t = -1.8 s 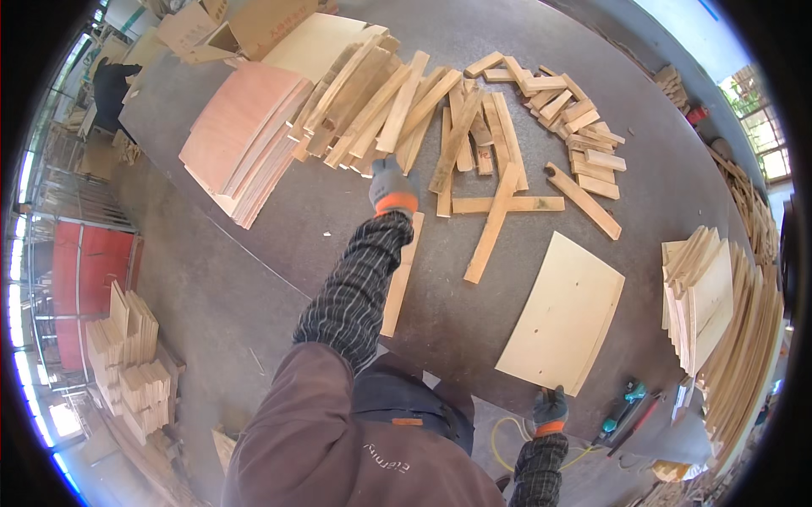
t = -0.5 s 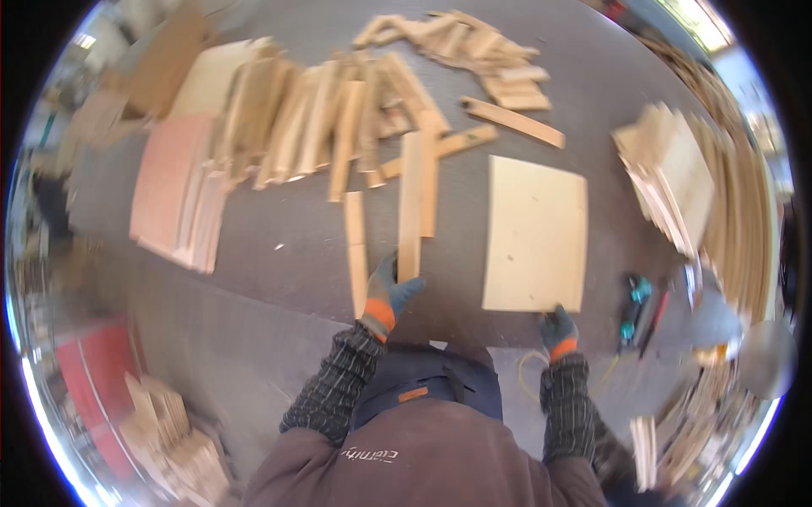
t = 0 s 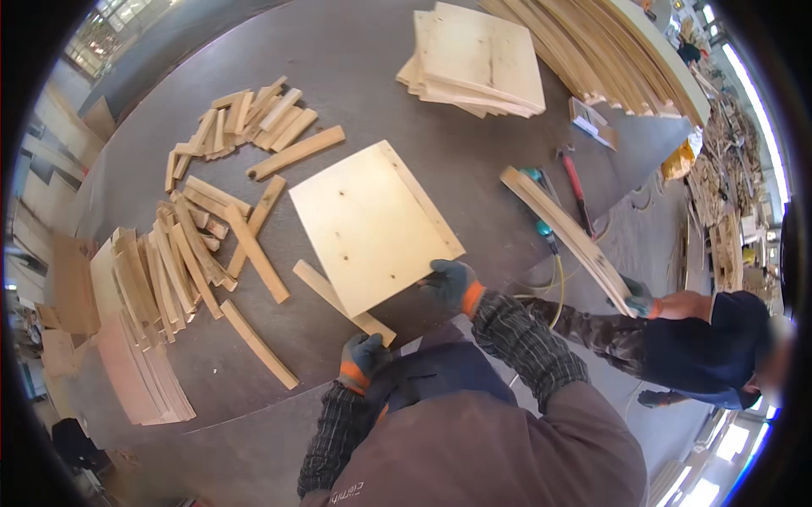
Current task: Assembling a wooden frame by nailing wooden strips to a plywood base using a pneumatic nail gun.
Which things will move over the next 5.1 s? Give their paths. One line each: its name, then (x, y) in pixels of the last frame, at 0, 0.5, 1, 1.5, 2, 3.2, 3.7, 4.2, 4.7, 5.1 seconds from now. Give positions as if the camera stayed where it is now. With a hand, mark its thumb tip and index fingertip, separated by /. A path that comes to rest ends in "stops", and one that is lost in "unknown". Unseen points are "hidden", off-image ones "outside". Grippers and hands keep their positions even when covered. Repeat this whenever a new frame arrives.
short wooden strip: (340, 304) (376, 327) (402, 344) (378, 307) (398, 297) (409, 298) hidden hidden hidden hidden
bundle of long wooden strips: (567, 238) (567, 238) (567, 238) (567, 238) (567, 238) (567, 238) (567, 238) (567, 238) (480, 202) (445, 220)
left hand: (382, 335)/(385, 337) (414, 350)/(414, 340) (378, 386)/(393, 388) (350, 321)/(346, 311) (348, 322)/(340, 304) (353, 320)/(340, 308) (355, 329)/(345, 311) (349, 324)/(343, 309) (362, 326)/(348, 307) (433, 307)/(398, 288)
right hand: (436, 261)/(428, 264) (429, 259)/(422, 262) (428, 259)/(425, 263) (421, 270)/(419, 274) (442, 271)/(446, 273) (458, 278)/(449, 262) (454, 275)/(449, 266) (481, 265)/(485, 241) (516, 260)/(530, 229) (507, 277)/(504, 244)

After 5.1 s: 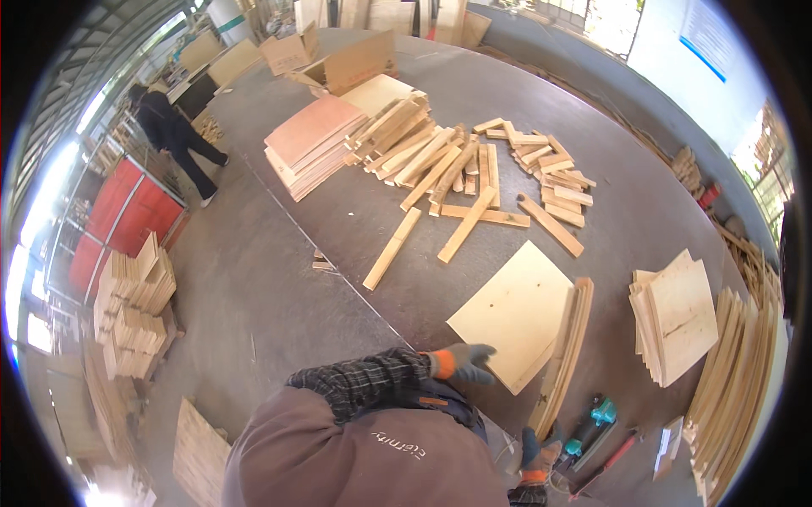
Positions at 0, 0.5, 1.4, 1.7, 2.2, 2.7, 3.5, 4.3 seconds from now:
bundle of long wooden strips: (562, 359) (482, 285) (487, 261) (484, 288) (491, 296) (508, 280) (374, 246) (299, 255)
left hand: (492, 377)/(494, 346) (505, 338)/(507, 325) (480, 326)/(463, 283) (464, 320)/(451, 284) (447, 327)/(444, 290) (428, 344)/(430, 301) (363, 330)/(347, 303) (313, 312)/(299, 296)
right hand: (529, 430)/(554, 417) (484, 375)/(500, 343) (480, 371)/(526, 320) (453, 320)/(462, 290) (444, 314)/(452, 289) (483, 296)/(499, 275) (464, 332)/(469, 317) (469, 313)/(470, 305)

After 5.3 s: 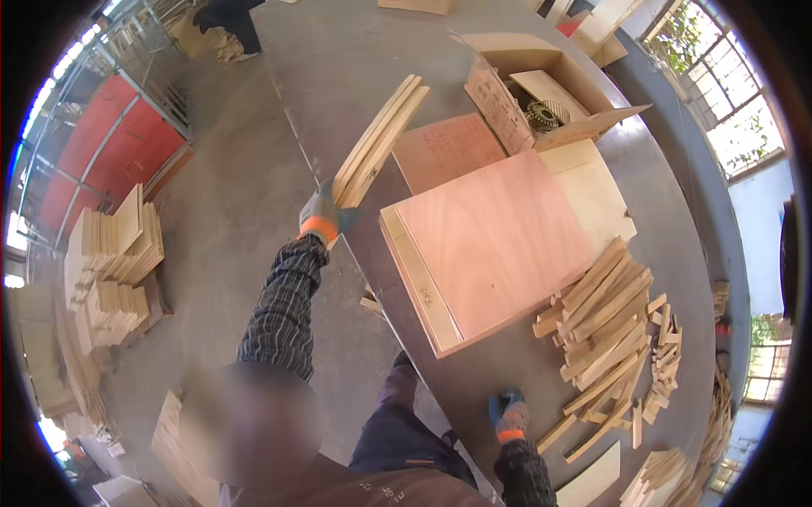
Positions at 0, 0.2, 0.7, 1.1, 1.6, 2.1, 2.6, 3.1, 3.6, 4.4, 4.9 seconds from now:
bundle of long wooden strips: (378, 143) (416, 137) (433, 154) (451, 160) (451, 160) hidden hidden hidden hidden hidden hidden
left hand: (357, 217)/(332, 187) (379, 191)/(364, 162) (386, 197)/(378, 161) (452, 188)/(450, 165) outside outside (538, 498)/(554, 489) (537, 489)/(548, 483) (535, 489)/(544, 484) outside/(558, 505) outside
right hand: (496, 398)/(506, 393) (495, 400)/(508, 396) (494, 402)/(505, 399) (493, 400)/(503, 397) (491, 453)/(495, 446) outside outside outside outside outside outside

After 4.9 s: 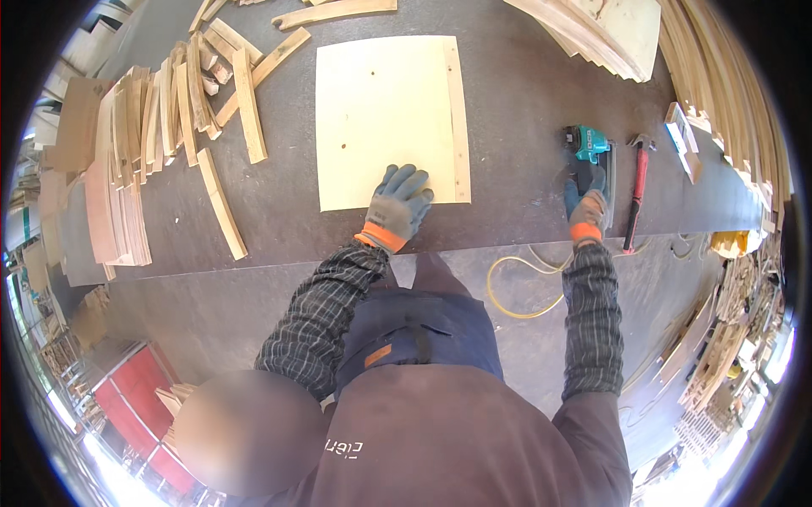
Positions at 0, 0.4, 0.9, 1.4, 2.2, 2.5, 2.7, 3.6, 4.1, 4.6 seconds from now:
teal pneumatic nail gun: (590, 165) (594, 179) (500, 228) (494, 232) (349, 227) (348, 229) (370, 232) (482, 234) (566, 209) (566, 164)
left hand: (429, 205)/(430, 196) (426, 205)/(426, 197) (430, 205)/(429, 197) (431, 205)/(430, 195) (341, 215)/(339, 199) (343, 213)/(340, 197) (341, 212)/(338, 197) (334, 211)/(332, 198) (365, 217)/(355, 195) (274, 143)/(252, 133)
right hand: (567, 183)/(586, 175) (585, 194)/(587, 190) (502, 252)/(498, 229) (499, 255)/(493, 234) (385, 244)/(378, 225) (384, 243)/(379, 227) (403, 249)/(396, 231) (495, 254)/(485, 229) (562, 220)/(559, 197) (577, 182)/(586, 183)

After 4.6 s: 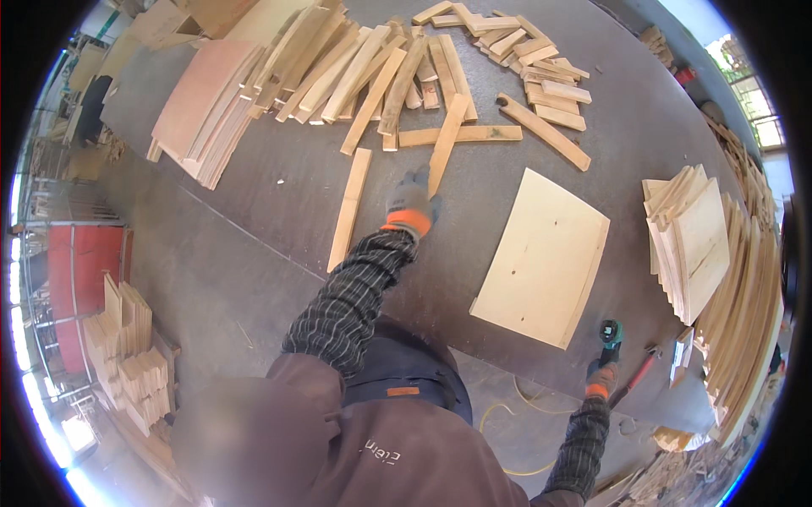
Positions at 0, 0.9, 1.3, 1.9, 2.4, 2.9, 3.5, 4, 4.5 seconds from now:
pale plywood panel: (543, 259) (543, 259) (543, 259) (543, 259) (543, 259) (543, 259) (564, 263) stops
teal pneumatic nail gun: (608, 349) (594, 357) (600, 348) (607, 356) (569, 358) stops
short wooden strip: (445, 144) (434, 227) stops
short wooden strip: (461, 134) (487, 137) (506, 224) (496, 230) (516, 246) (524, 249) stops
left hand: (442, 200)/(428, 173) (447, 154)/(437, 145) (484, 246)/(487, 258) (483, 260)/(485, 262) (503, 278)/(520, 280) (513, 284)/(526, 285) (514, 285)/(526, 288) (514, 289)/(528, 292) (508, 284)/(523, 290)
right hand: (604, 363)/(608, 365) (588, 365)/(589, 364) (593, 363)/(594, 361) (594, 362)/(603, 353) (553, 371)/(557, 365) (554, 370)/(556, 367) stops

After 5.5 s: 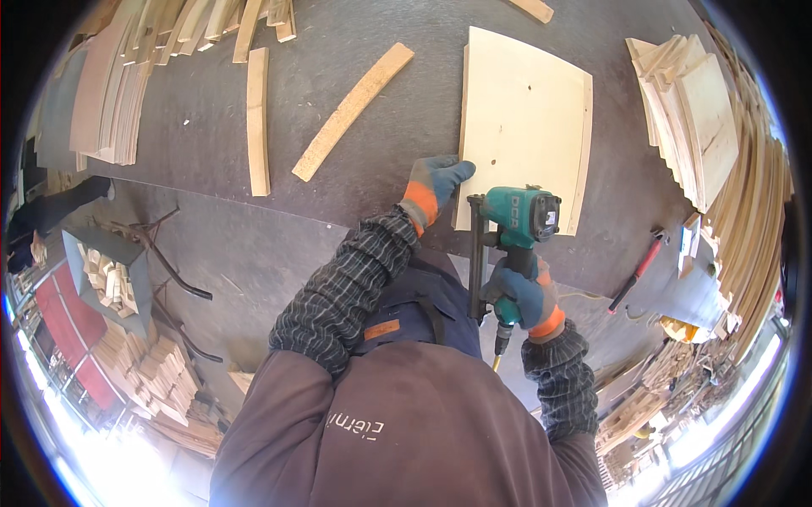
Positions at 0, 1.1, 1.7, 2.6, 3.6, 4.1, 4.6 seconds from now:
pale plywood panel: (525, 129) (525, 136) (523, 143) (521, 139) (525, 147) (525, 147) (514, 146)
teal pneumatic nail gun: (510, 243) (539, 113) (518, 83) (506, 193) (577, 247) (629, 222) (622, 221)
left hand: (473, 163)/(472, 164) (474, 112)/(456, 90) (479, 111)/(462, 99) (458, 237)/(437, 222) (410, 155)/(397, 147) outside (375, 43)/(392, 49)
right hand: (507, 274)/(499, 280) (537, 137)/(533, 136) (517, 107)/(514, 110) (501, 220)/(490, 199) (560, 257)/(563, 248) (616, 250)/(616, 254) (557, 223)/(571, 213)

